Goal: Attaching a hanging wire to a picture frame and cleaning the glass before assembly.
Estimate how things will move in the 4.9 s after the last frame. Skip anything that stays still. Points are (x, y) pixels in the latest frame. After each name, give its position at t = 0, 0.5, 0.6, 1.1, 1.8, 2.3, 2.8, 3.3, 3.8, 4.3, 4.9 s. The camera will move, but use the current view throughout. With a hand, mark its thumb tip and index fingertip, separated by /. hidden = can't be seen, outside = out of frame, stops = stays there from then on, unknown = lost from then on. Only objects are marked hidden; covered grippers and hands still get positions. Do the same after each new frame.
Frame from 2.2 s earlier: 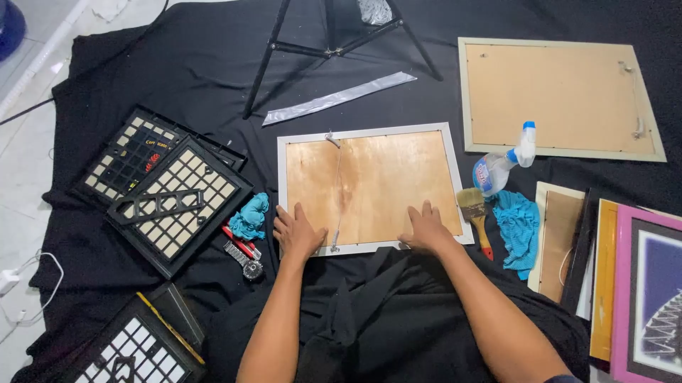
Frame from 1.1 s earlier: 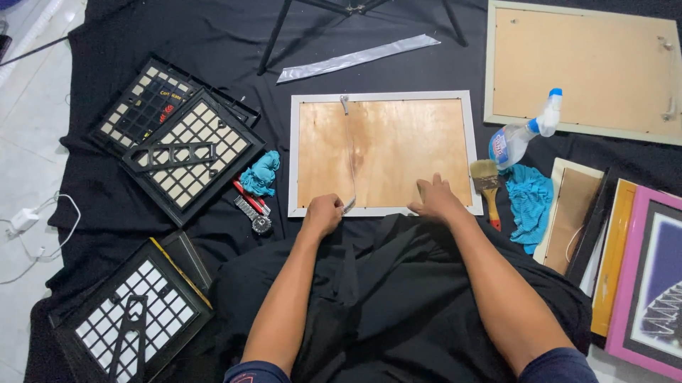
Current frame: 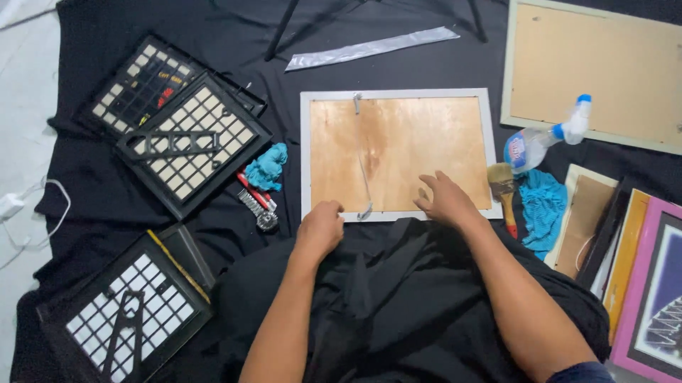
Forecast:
left hand: (338, 219)/(339, 210) (355, 221)/(358, 214) (355, 218)/(358, 213) (351, 213)/(351, 213) (361, 218)/(358, 214) (356, 210)/(353, 211) (353, 205)/(354, 207) (355, 214)/(349, 213) (348, 205)/(347, 211) (351, 203)/(346, 211) (353, 202)/(347, 212)
right hand: (417, 201)/(422, 178) (370, 218)/(365, 207) (368, 218)/(367, 210) (372, 211)/(369, 209) (373, 209)/(363, 196) (378, 210)/(368, 205) (375, 217)/(366, 209) (374, 218)/(364, 207) (371, 219)/(362, 208) (356, 212)/(357, 207) (358, 212)/(365, 215)

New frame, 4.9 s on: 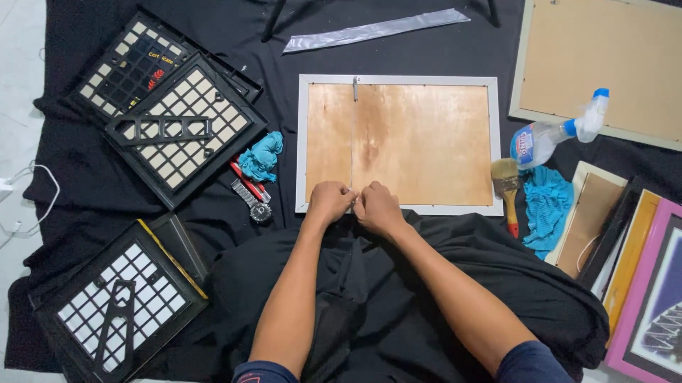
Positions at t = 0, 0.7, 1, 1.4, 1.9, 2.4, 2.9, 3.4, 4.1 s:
thin gray hanging wire: (353, 149) (360, 152) (362, 153) (364, 154) (363, 155) stops
left hand: (351, 193)/(345, 204) (352, 192)/(355, 195) (356, 209)/(355, 209) (356, 198)/(352, 196) (356, 205)/(357, 203) (362, 206)/(362, 202) (360, 200)/(350, 195) (363, 207)/(362, 185) (358, 201)/(355, 194)
right hand: (357, 203)/(364, 206) (358, 200)/(363, 196) (362, 198)/(364, 197) (363, 200)/(362, 199) (365, 205)/(364, 199) (364, 197)/(373, 200) stops

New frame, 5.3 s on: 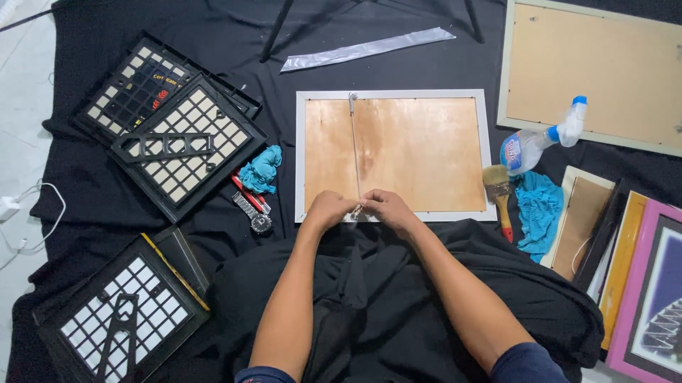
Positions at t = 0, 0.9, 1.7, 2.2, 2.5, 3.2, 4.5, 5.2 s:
left hand: (351, 213)/(345, 214) (356, 216)/(351, 215) (355, 210)/(351, 209) (353, 211)/(347, 216) (335, 169)/(332, 156) (355, 210)/(352, 207) (363, 202)/(353, 207) (362, 212)/(355, 210)

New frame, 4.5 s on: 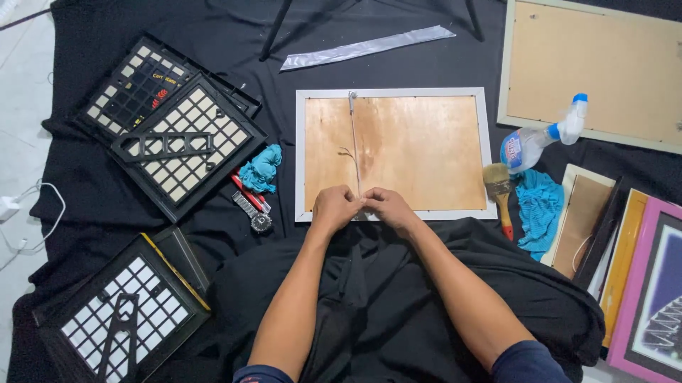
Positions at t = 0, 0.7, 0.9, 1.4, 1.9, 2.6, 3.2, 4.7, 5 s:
left hand: (362, 201)/(351, 207) (361, 212)/(354, 209) (363, 206)/(356, 207) (356, 205)/(352, 207) (345, 180)/(342, 181) (357, 208)/(354, 212) (332, 169)/(327, 169) (361, 211)/(356, 208) (362, 211)/(357, 210)

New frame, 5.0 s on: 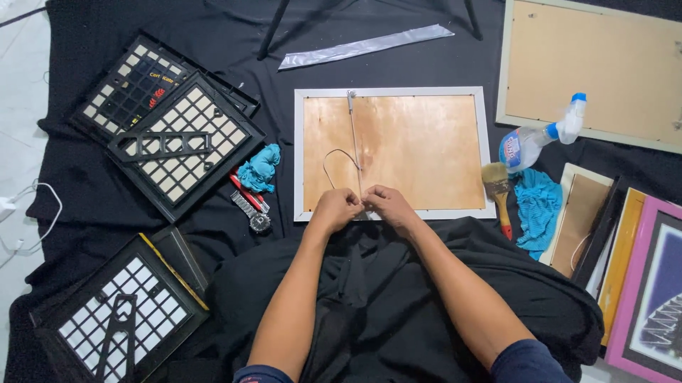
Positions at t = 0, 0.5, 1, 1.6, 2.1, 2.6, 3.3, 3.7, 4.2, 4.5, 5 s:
thin gray hanging wire: (359, 182) (360, 182) (357, 200) (386, 198) (374, 195) (368, 172) (385, 174) (381, 175) stops
left hand: (360, 210)/(355, 209) (356, 214)/(353, 215) (295, 158)/(284, 142) (386, 205)/(385, 210) (316, 160)/(323, 157) (318, 153)/(306, 144) (341, 128)/(337, 124) (344, 111)/(346, 105) (361, 104)/(359, 103) (361, 102)/(359, 102) (360, 100)/(359, 98)
right hand: (363, 199)/(362, 200) (363, 199)/(361, 199) (361, 195)/(360, 197) (416, 149)/(399, 130) (396, 205)/(393, 208) (390, 194)/(396, 179) (360, 107)/(378, 109) (369, 103)/(373, 109) (373, 107)/(370, 118) (368, 106)/(372, 107) (367, 104)/(367, 99)

